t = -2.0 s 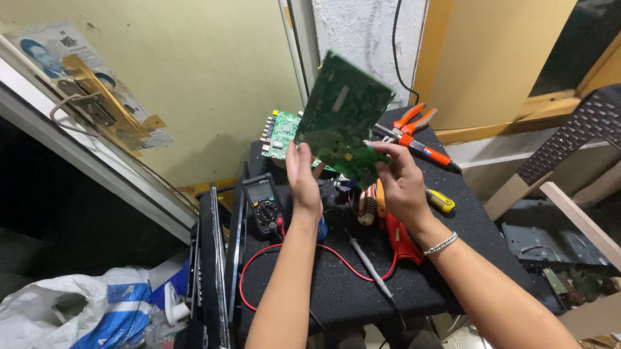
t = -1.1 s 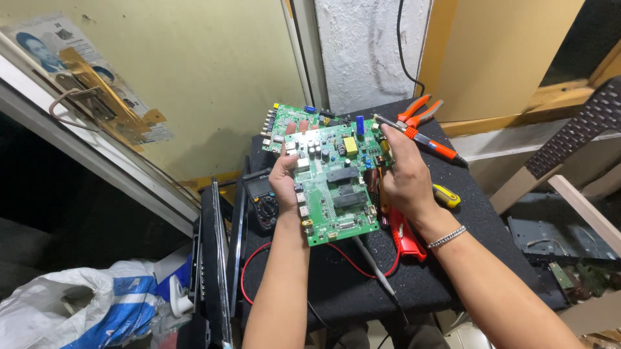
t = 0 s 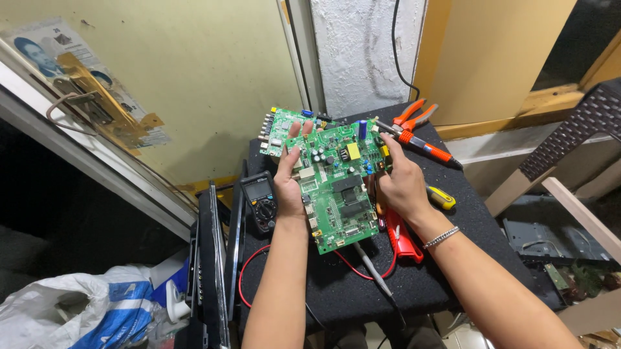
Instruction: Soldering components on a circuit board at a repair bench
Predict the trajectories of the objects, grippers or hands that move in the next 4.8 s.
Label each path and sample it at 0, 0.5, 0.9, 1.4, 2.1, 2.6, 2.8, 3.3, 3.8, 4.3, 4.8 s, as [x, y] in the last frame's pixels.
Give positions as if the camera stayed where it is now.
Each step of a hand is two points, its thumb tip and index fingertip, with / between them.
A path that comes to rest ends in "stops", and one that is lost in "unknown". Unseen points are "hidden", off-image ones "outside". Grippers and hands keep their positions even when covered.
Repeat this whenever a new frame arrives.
green L-shaped circuit board: [337, 184] [336, 186] [336, 186] [336, 186] [340, 187] [359, 112] [351, 116] [338, 125] [338, 119] [335, 116] [335, 115]
left hand: [297, 150]/[297, 122] [294, 150]/[295, 124] [293, 150]/[296, 127] [293, 151]/[297, 128] [301, 157]/[301, 137] [316, 148]/[312, 137] [323, 152]/[314, 139] [317, 147]/[305, 140] [316, 147]/[304, 140] [312, 149]/[301, 140] [308, 147]/[297, 137]
right hand: [385, 174]/[383, 135] [385, 174]/[382, 136] [386, 174]/[383, 134] [387, 175]/[383, 133] [381, 171]/[381, 129] [382, 147]/[388, 157] [395, 137]/[391, 148] [379, 153]/[377, 153] [356, 175]/[367, 147] [356, 178]/[362, 141] [368, 154]/[367, 137]

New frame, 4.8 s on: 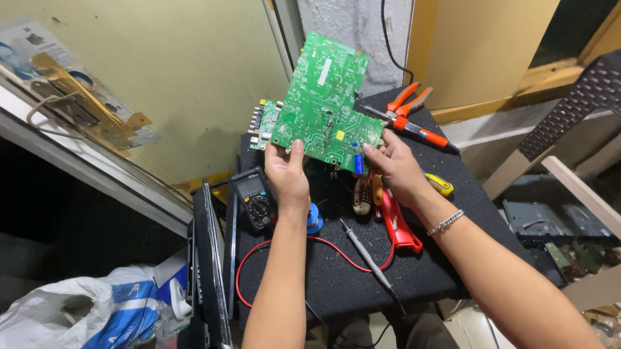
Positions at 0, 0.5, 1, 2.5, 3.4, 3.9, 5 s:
green L-shaped circuit board: [323, 105] [324, 100] [329, 100] [333, 112] [302, 126] [302, 137] [308, 143]
orange soldering iron: [410, 128] [410, 128] [410, 128] [410, 128] [415, 129] [406, 124] [426, 118]
blue solder wire spool: [312, 219] [312, 219] [312, 219] [312, 219] [312, 219] [312, 219] [309, 191]
left hand: [297, 139]/[285, 130] [297, 138]/[284, 128] [325, 145]/[313, 134] [350, 165]/[346, 178] [327, 160]/[321, 174] [323, 164]/[310, 182] [314, 179]/[315, 175]
right hand: [360, 144]/[359, 126] [362, 145]/[363, 126] [367, 138]/[367, 119] [370, 144]/[375, 135] [457, 137]/[422, 131] [445, 137]/[407, 134] [455, 115]/[440, 116]

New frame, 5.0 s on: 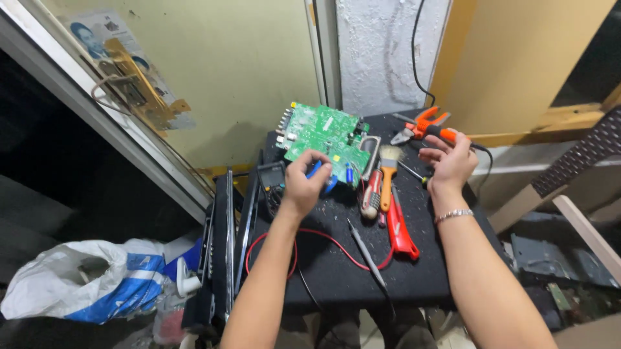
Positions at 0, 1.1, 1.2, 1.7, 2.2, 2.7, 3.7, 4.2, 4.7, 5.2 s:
orange soldering iron: [433, 130] [368, 143] [383, 137] [407, 111] [406, 129] [403, 135] [399, 137] [397, 138] stops
blue solder wire spool: [322, 177] [343, 187] [343, 187] [319, 177] stops
left hand: [328, 167]/[329, 164] [351, 183]/[350, 173] [347, 188]/[348, 177] [327, 167]/[325, 167] [323, 171]/[320, 173] stops
right hand: [460, 132]/[448, 132] [365, 158]/[360, 144] [378, 149]/[375, 134] [405, 106]/[408, 102] [407, 115]/[410, 121] [402, 122]/[403, 130] [399, 123]/[400, 131] [397, 126]/[397, 132] stops

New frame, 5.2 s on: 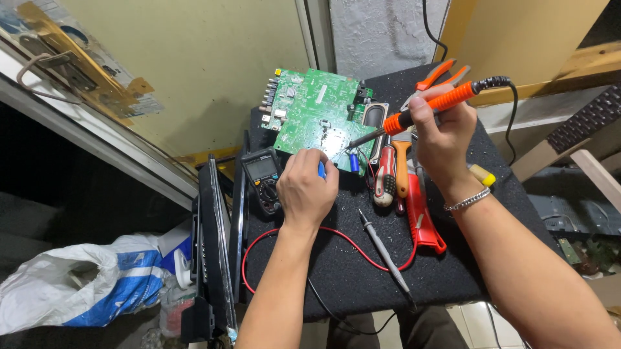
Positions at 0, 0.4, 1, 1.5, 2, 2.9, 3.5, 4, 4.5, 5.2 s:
orange soldering iron: [419, 112] [415, 114] [414, 115] [412, 118] [413, 117] [409, 121] [409, 121] [418, 118] [410, 121] [409, 121]
left hand: [327, 163]/[324, 165] [328, 165]/[325, 166] [329, 164]/[325, 165] [328, 163]/[325, 164] [328, 165]/[326, 164] [331, 165]/[327, 163] [322, 157]/[315, 151] [323, 163]/[315, 148] [329, 163]/[327, 155] [331, 162]/[328, 155]
right hand: [415, 96]/[414, 105] [409, 97]/[409, 107] [404, 100]/[406, 106] [403, 102]/[403, 108] [403, 102]/[403, 108] [403, 107]/[404, 112] [403, 107]/[403, 114] [412, 102]/[411, 108] [403, 107]/[403, 115] [402, 107]/[402, 114]

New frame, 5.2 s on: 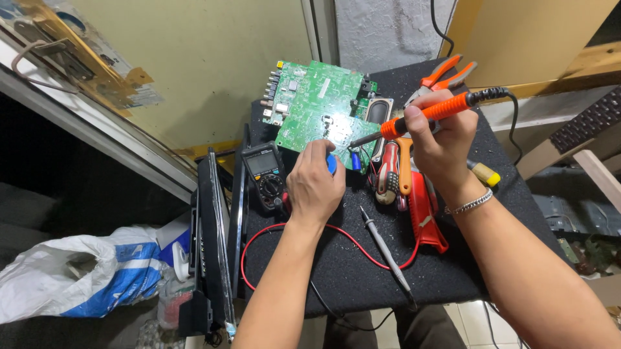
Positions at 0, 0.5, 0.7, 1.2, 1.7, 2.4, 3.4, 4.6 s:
orange soldering iron: [416, 117] [415, 118] [419, 116] [415, 117] [422, 116] [418, 116] [418, 116] [433, 110]
right hand: [410, 102]/[409, 109] [410, 105]/[409, 111] [414, 102]/[413, 107] [410, 102]/[410, 109] [415, 101]/[415, 106] [410, 102]/[410, 107] [409, 101]/[410, 108] [425, 92]/[425, 99]

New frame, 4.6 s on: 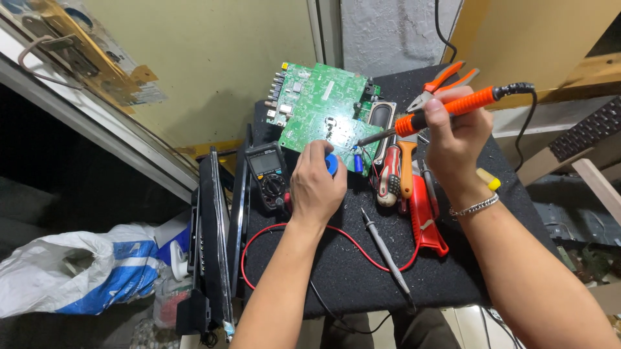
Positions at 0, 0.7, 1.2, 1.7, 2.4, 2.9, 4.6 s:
orange soldering iron: [437, 114] [422, 120] [414, 129] [412, 130] [412, 131] [412, 132] [482, 75]
right hand: [430, 96]/[429, 103] [415, 106]/[416, 112] [403, 118]/[406, 123] [399, 119]/[402, 124] [399, 118]/[401, 125] [398, 119]/[401, 127] [495, 65]/[499, 70]

